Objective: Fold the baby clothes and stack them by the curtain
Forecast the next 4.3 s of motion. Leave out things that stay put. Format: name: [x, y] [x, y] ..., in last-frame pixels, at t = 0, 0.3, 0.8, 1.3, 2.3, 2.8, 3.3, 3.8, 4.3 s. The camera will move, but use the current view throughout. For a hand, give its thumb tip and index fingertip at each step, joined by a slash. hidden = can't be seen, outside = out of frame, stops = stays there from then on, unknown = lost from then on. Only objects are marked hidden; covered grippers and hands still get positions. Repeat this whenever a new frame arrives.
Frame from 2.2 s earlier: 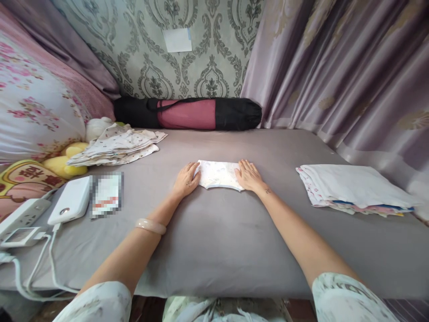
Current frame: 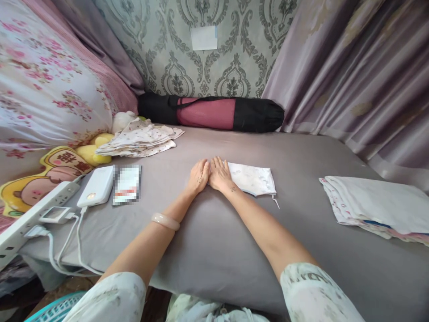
folded white baby garment with blue trim: [243, 178] [243, 178] [243, 178] [243, 178] [240, 178] [308, 183] [407, 200] [413, 204] [389, 204]
left hand: [207, 164]/[209, 161] [207, 164]/[209, 160] [212, 169]/[210, 167] [216, 170]/[208, 171] [221, 166]/[217, 168] [291, 165]/[281, 168] [370, 182]/[362, 186] [381, 194]/[375, 198] [366, 199]/[360, 204]
right hand: [208, 168]/[212, 160] [208, 169]/[211, 161] [249, 167]/[244, 164] [278, 178]/[276, 183] [267, 179]/[266, 182] [349, 185]/[347, 187] outside outside outside

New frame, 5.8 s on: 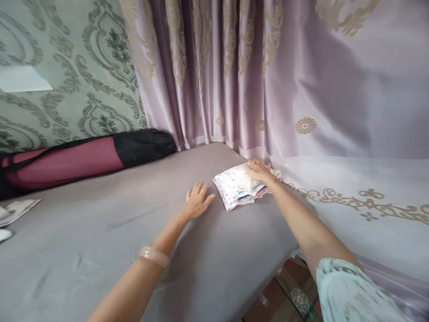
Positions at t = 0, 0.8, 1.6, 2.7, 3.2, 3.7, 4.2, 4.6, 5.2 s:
cream printed long-sleeved baby shirt: [15, 208] [15, 208] [15, 208] [15, 208] outside outside outside [15, 214] [110, 200]
left hand: [213, 195]/[209, 185] [151, 215]/[149, 204] [134, 212]/[129, 210] outside outside outside outside outside [62, 176]/[69, 179]
right hand: [245, 165]/[248, 161] [228, 170]/[233, 165] [148, 206]/[150, 200] [148, 207]/[152, 199] [148, 207]/[151, 199] [148, 207]/[151, 199] [148, 208]/[151, 199] [147, 209]/[147, 203] [110, 205]/[113, 201]

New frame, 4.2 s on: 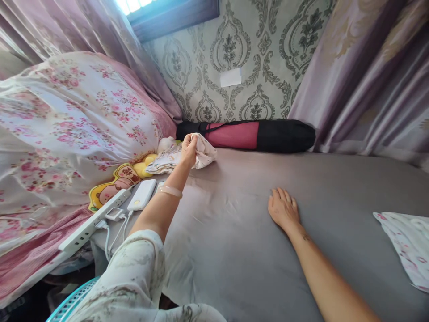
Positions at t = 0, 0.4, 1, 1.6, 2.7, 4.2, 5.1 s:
cream printed long-sleeved baby shirt: [202, 150] [221, 160] [257, 176] [272, 183] [279, 201] [277, 206] [278, 212]
left hand: [198, 133]/[196, 137] [223, 139]/[220, 142] [276, 150]/[271, 153] [271, 164]/[266, 155] [271, 172]/[266, 175] [245, 183]/[242, 177] [253, 193]/[249, 193]
right hand: [273, 197]/[273, 190] [272, 198]/[270, 192] [271, 183]/[272, 180] [322, 174]/[321, 172] [306, 187]/[292, 185] [336, 190]/[325, 190] [326, 192]/[318, 192]

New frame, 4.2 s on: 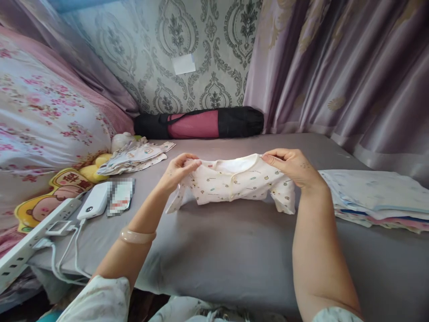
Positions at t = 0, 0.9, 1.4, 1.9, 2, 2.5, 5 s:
cream printed long-sleeved baby shirt: [231, 181] [233, 186] [233, 180] [230, 182] [230, 182] [215, 173] [227, 168]
left hand: [199, 164]/[198, 161] [209, 172]/[208, 174] [206, 156]/[203, 162] [211, 156]/[208, 163] [207, 156]/[205, 162] [183, 150]/[182, 154] [196, 136]/[196, 137]
right hand: [263, 157]/[260, 159] [259, 160]/[257, 162] [262, 157]/[261, 158] [257, 157]/[256, 158] [257, 156]/[257, 159] [257, 149]/[263, 154] [253, 138]/[257, 138]

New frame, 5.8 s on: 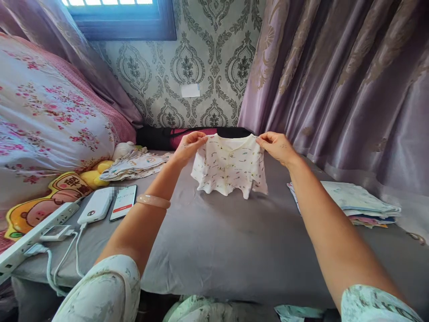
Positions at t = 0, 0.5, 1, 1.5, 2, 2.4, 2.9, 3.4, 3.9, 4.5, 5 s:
cream printed long-sleeved baby shirt: [230, 165] [231, 165] [224, 201] [223, 211] [221, 199] [221, 190] [222, 194] [221, 194] [220, 189] stops
left hand: [210, 138]/[207, 141] [201, 138]/[203, 139] [186, 142]/[188, 140] [204, 175]/[205, 175] [206, 168]/[206, 169] [206, 162]/[206, 162] [209, 165]/[207, 168] [209, 166]/[208, 166] [181, 174]/[175, 178] [180, 179]/[179, 179] [167, 185]/[175, 181]
right hand: [254, 139]/[257, 142] [259, 137]/[258, 140] [265, 147]/[263, 149] [242, 178]/[240, 179] [239, 173]/[239, 174] [238, 167]/[238, 168] [234, 167]/[234, 168] [235, 166]/[235, 167] [258, 184]/[262, 185] [263, 188]/[262, 185] [280, 192]/[270, 190]

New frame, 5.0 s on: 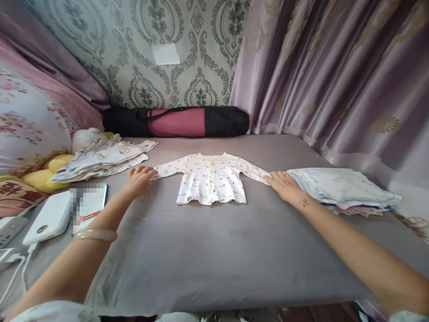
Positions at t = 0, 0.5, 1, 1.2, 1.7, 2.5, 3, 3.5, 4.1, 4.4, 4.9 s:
left hand: [146, 182]/[157, 175] [150, 168]/[149, 172] [155, 171]/[151, 171] [147, 167]/[147, 164] [158, 162]/[159, 161] [198, 164]/[197, 158] [199, 164]/[200, 158] [206, 160]/[202, 158] [207, 162]/[202, 157] [233, 185]/[229, 183] [247, 199]/[243, 201]
right hand: [277, 182]/[265, 180] [269, 174]/[269, 175] [270, 172]/[269, 172] [272, 169]/[271, 167] [269, 167]/[266, 167] [242, 167]/[242, 162] [250, 167]/[251, 161] [220, 160]/[226, 154] [227, 154]/[229, 151] [243, 168]/[239, 165] [245, 171]/[238, 171]

